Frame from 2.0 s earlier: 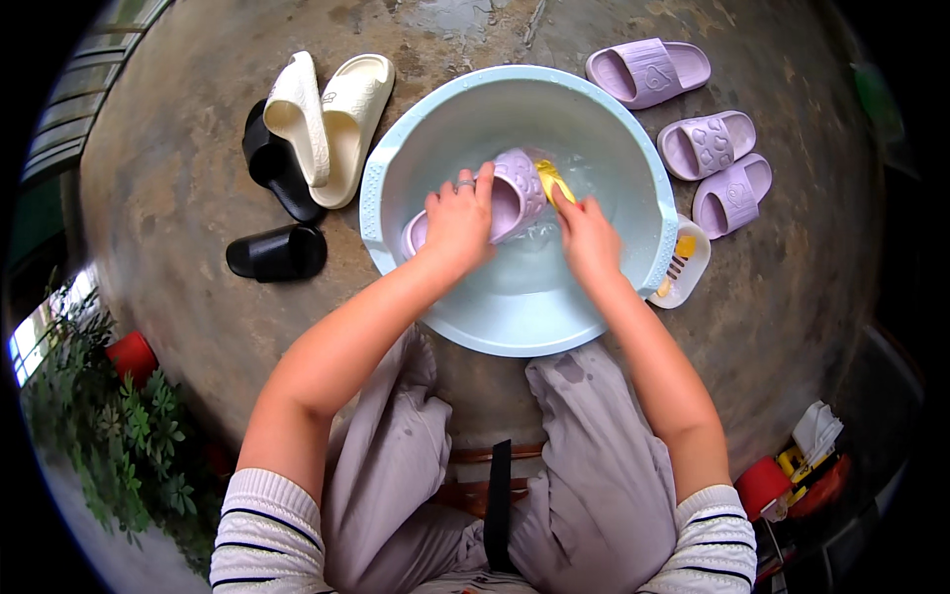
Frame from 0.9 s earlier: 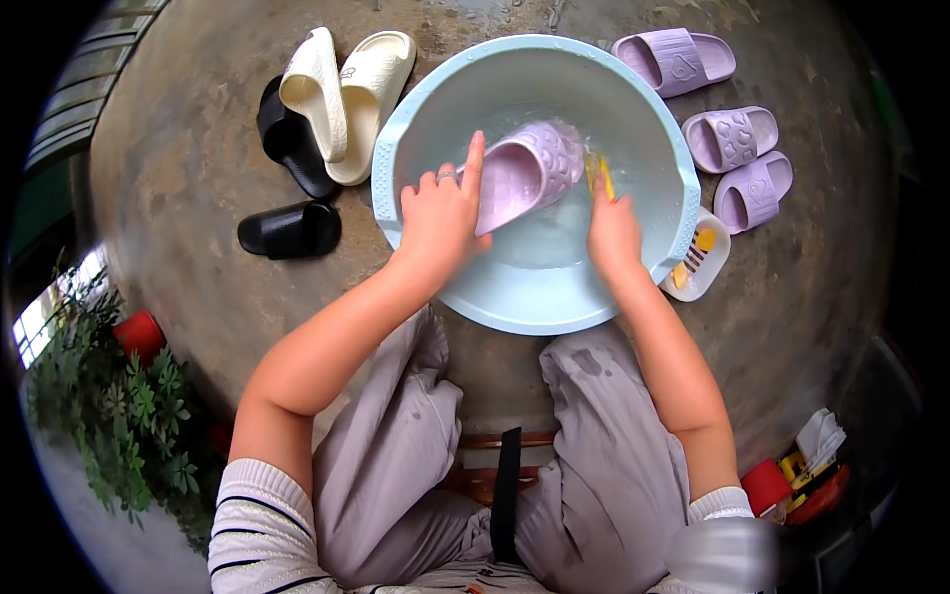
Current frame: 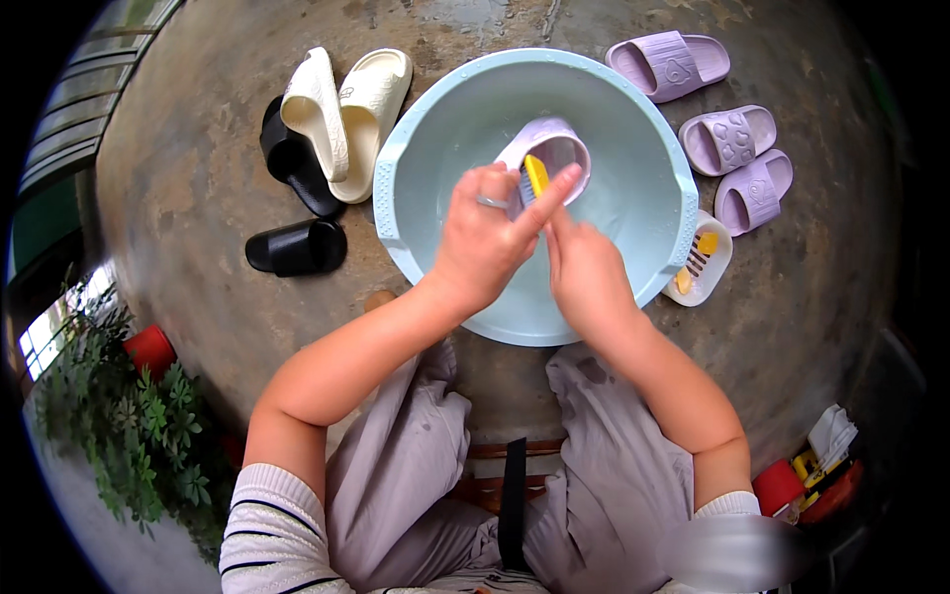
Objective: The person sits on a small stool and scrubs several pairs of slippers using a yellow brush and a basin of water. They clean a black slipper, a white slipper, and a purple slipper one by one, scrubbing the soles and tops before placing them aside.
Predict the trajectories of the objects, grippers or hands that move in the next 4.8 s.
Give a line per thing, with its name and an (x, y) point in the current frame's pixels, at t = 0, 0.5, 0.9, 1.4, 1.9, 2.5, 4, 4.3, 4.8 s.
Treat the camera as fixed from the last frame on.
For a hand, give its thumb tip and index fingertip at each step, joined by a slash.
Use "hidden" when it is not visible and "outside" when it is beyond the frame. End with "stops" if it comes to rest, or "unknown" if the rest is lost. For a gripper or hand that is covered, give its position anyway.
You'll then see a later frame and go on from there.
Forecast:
purple slipper with embossed gem pattern: (537, 163) (507, 176) (534, 163) (539, 169) (438, 83) (284, 143) stops
purple slipper with ribbed strap and dirty sole: (668, 65) (668, 65) (668, 65) (668, 65) (672, 66) (685, 29) (535, 188) (525, 179) (513, 190)
yellow scrub brush: (537, 181) (555, 223) (580, 210) (592, 137) (725, 33) (740, 18) (589, 176) (572, 183) (555, 182)
left hand: (525, 227)/(573, 179) (492, 233)/(497, 164) (512, 226)/(518, 159) (528, 236)/(529, 176) (441, 177)/(417, 116) (332, 180)/(285, 170) (489, 220)/(516, 147) (480, 199)/(509, 141) (485, 238)/(502, 153)
right hand: (550, 237)/(558, 190) (581, 250)/(584, 206) (582, 234)/(582, 193) (591, 194)/(587, 149) (710, 63)/(727, 47) (717, 39)/(720, 32) (619, 206)/(616, 182) (581, 217)/(577, 187) (564, 220)/(561, 183)

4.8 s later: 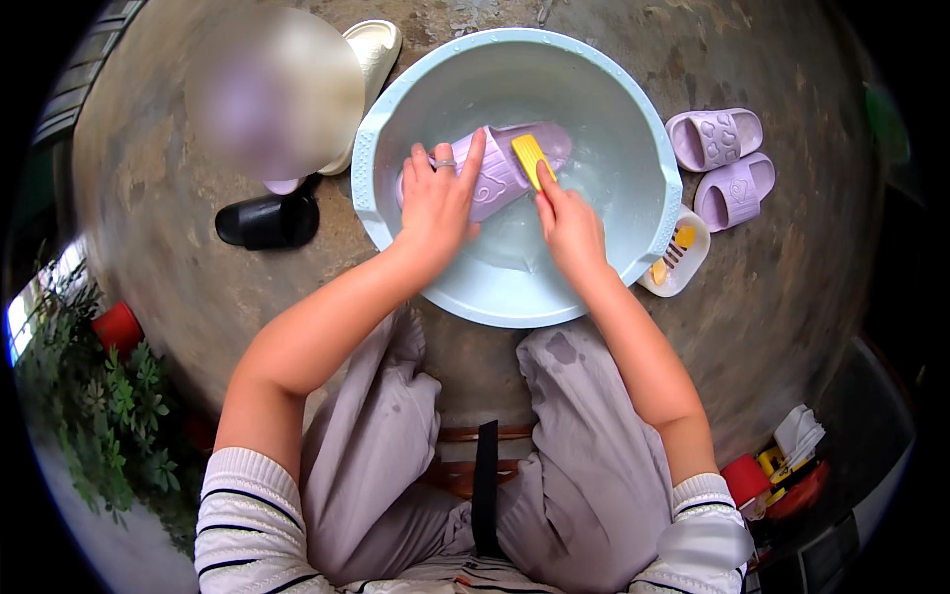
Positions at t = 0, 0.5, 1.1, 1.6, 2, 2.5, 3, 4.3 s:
purple slipper with ribbed strap and dirty sole: (490, 169) (493, 168) (502, 166) (501, 164) (485, 171) (473, 153) (477, 150) (483, 150)
yellow scrub brush: (534, 163) (534, 181) (574, 137) (534, 153) (544, 178) (496, 138) (460, 170) (510, 198)
left hand: (460, 216)/(483, 131) (466, 222)/(474, 132) (501, 216)/(454, 134) (486, 218)/(455, 141) (465, 161)/(452, 151) (478, 236)/(428, 116) (479, 227)/(423, 124) (481, 221)/(435, 117)
right hand: (541, 202)/(540, 165) (558, 209)/(546, 172) (577, 186)/(579, 146) (556, 193)/(550, 155) (560, 197)/(560, 166) (504, 184)/(503, 140) (495, 202)/(481, 164) (524, 231)/(511, 195)

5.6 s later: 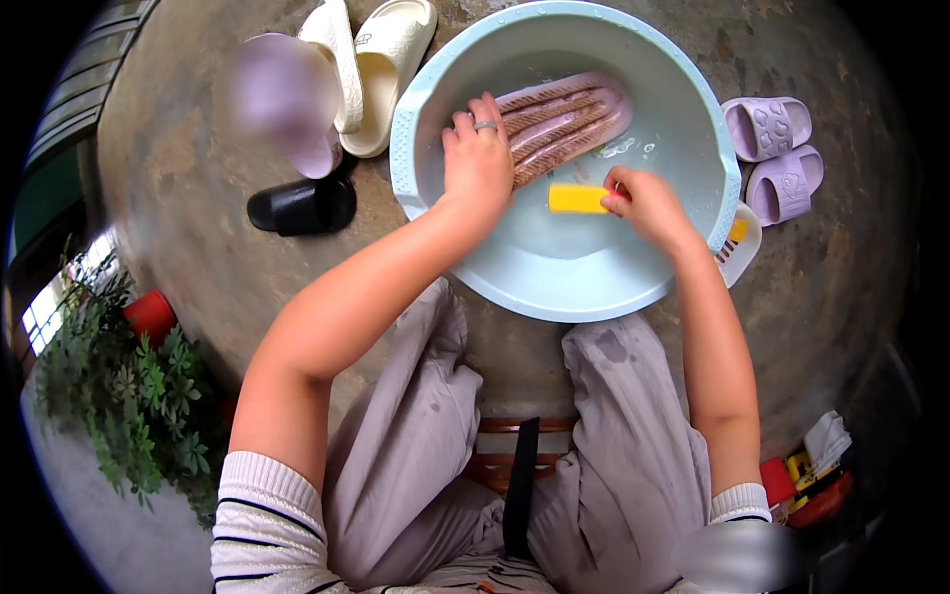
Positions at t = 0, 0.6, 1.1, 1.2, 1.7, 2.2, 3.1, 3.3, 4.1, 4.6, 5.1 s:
purple slipper with ribbed strap and dirty sole: (546, 128) (545, 125) (550, 151) (559, 148) (541, 150) (542, 147) (550, 142) (543, 150) (529, 158) (568, 167) (562, 165)
yellow scrub brush: (585, 199) (601, 153) (577, 152) (547, 140) (589, 131) (548, 107) (542, 195) (613, 158) (598, 160) (573, 226) (642, 173)
left hand: (497, 179)/(482, 96) (510, 198)/(484, 95) (518, 206)/(497, 117) (524, 205)/(499, 115) (503, 208)/(481, 117) (509, 204)/(489, 113) (504, 207)/(481, 115) (507, 209)/(479, 115) (493, 192)/(484, 126) (543, 204)/(526, 196) (570, 243)/(518, 155)
right hand: (607, 199)/(616, 191) (620, 191)/(611, 158) (593, 166)/(577, 146) (585, 161)/(566, 141) (592, 142)/(581, 125) (581, 132)/(573, 114) (575, 215)/(565, 189) (624, 189)/(621, 164) (616, 190)/(610, 162) (598, 274)/(590, 228) (618, 218)/(644, 171)

